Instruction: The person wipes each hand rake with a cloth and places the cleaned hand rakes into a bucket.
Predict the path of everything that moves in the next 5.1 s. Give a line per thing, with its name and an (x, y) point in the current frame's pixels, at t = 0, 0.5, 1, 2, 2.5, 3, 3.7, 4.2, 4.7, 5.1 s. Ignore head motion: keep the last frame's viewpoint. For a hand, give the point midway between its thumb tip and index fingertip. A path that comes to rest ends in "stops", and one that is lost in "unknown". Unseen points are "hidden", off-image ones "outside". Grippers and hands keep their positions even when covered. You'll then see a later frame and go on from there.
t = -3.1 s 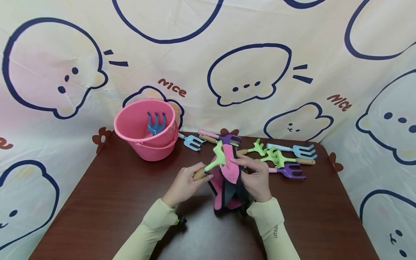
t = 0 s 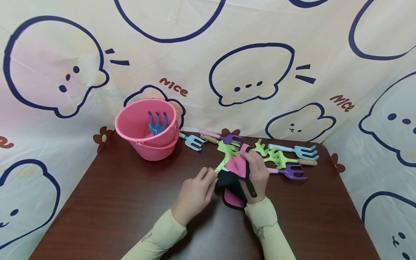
pink and black cloth: (235, 177) (236, 178) (236, 180) (238, 178) (236, 183) (236, 184) (230, 180) (221, 182) (215, 180) (222, 184)
green rake with wooden handle: (222, 163) (224, 165) (223, 165) (224, 168) (226, 178) (225, 173) (214, 159) (213, 161) (218, 151) (210, 156)
left hand: (212, 180) (214, 182) (214, 179) (215, 185) (220, 188) (216, 185) (208, 173) (206, 175) (205, 174) (204, 167)
right hand: (236, 155) (237, 156) (238, 156) (241, 155) (238, 155) (232, 153) (231, 158) (218, 162) (210, 167) (215, 164)

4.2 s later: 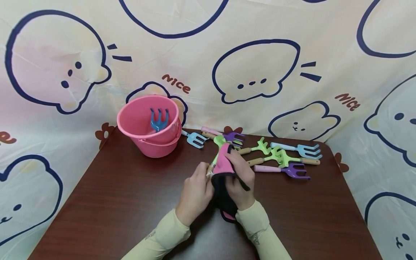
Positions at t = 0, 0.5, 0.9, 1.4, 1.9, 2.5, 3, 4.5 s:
pink and black cloth: (224, 181) (217, 179) (224, 183) (222, 181) (212, 183) (206, 195) (209, 195) (219, 190)
green rake with wooden handle: (215, 159) (220, 149) (213, 154) (225, 154) (204, 161) (202, 164) (190, 162) (150, 124)
left hand: (208, 173) (207, 172) (206, 166) (216, 170) (199, 157) (195, 159) (178, 150) (129, 131)
right hand: (220, 160) (212, 165) (218, 163) (218, 158) (204, 168) (203, 174) (200, 176) (218, 159)

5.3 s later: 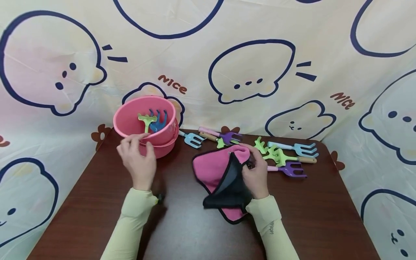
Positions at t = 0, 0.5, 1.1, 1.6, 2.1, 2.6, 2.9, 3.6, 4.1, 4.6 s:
pink and black cloth: (224, 181) (227, 187) (227, 187) (228, 187) (230, 184) (234, 171) (227, 176) (232, 174) (233, 176) (234, 177)
light blue hand rake: (187, 136) (193, 139) (194, 141) (200, 153) (205, 152) (201, 158) (212, 167) (218, 168) (221, 174) (208, 164)
left hand: (148, 138) (186, 139) (188, 142) (193, 148) (194, 155) (198, 168) (207, 176) (213, 183) (216, 187) (209, 175)
right hand: (235, 151) (218, 163) (216, 165) (219, 164) (224, 156) (241, 148) (222, 157) (235, 151) (244, 147) (225, 154)

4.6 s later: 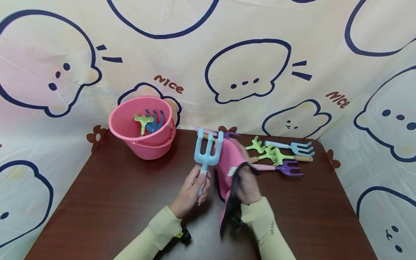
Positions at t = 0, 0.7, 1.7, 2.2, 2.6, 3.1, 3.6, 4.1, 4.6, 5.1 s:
pink and black cloth: (231, 177) (227, 180) (237, 165) (220, 181) (227, 178) (259, 164) (222, 182) (219, 184) (210, 191) (212, 182)
light blue hand rake: (205, 164) (219, 169) (203, 159) (209, 161) (210, 164) (205, 160) (213, 164) (216, 155) (199, 168) (197, 170)
left hand: (206, 175) (216, 184) (199, 169) (202, 169) (203, 171) (201, 170) (208, 175) (203, 172) (191, 162) (179, 156)
right hand: (222, 154) (228, 148) (235, 149) (220, 156) (235, 150) (266, 140) (218, 154) (209, 163) (201, 172) (210, 168)

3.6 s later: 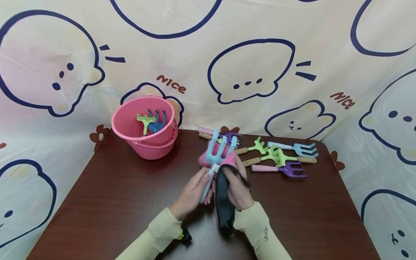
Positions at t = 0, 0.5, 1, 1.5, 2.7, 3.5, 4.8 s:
pink and black cloth: (224, 183) (221, 185) (212, 192) (214, 183) (211, 204) (209, 198) (219, 195)
light blue hand rake: (215, 165) (218, 155) (201, 168) (198, 171) (202, 171) (181, 158) (152, 124)
left hand: (209, 175) (205, 173) (193, 163) (180, 157) (194, 167) (168, 150) (137, 133)
right hand: (220, 155) (211, 163) (203, 172) (212, 169) (196, 178) (201, 174) (212, 169)

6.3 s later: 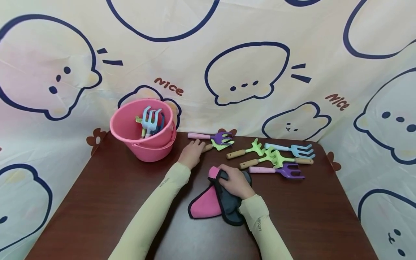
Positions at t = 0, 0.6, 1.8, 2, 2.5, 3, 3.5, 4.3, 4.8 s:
pink and black cloth: (218, 197) (218, 197) (220, 186) (219, 186) (222, 181) (239, 167) (217, 187) (231, 177) hidden
green fork with wooden handle: (214, 145) (213, 157) (208, 163) (207, 165) (209, 167) (207, 167) (209, 166) (218, 173) (208, 168)
left hand: (198, 150) (197, 160) (203, 175) (202, 177) (205, 179) (202, 176) (202, 178) (213, 184) (203, 174)
right hand: (213, 175) (213, 175) (215, 161) (214, 162) (226, 157) (250, 150) (208, 163) (236, 151) unknown

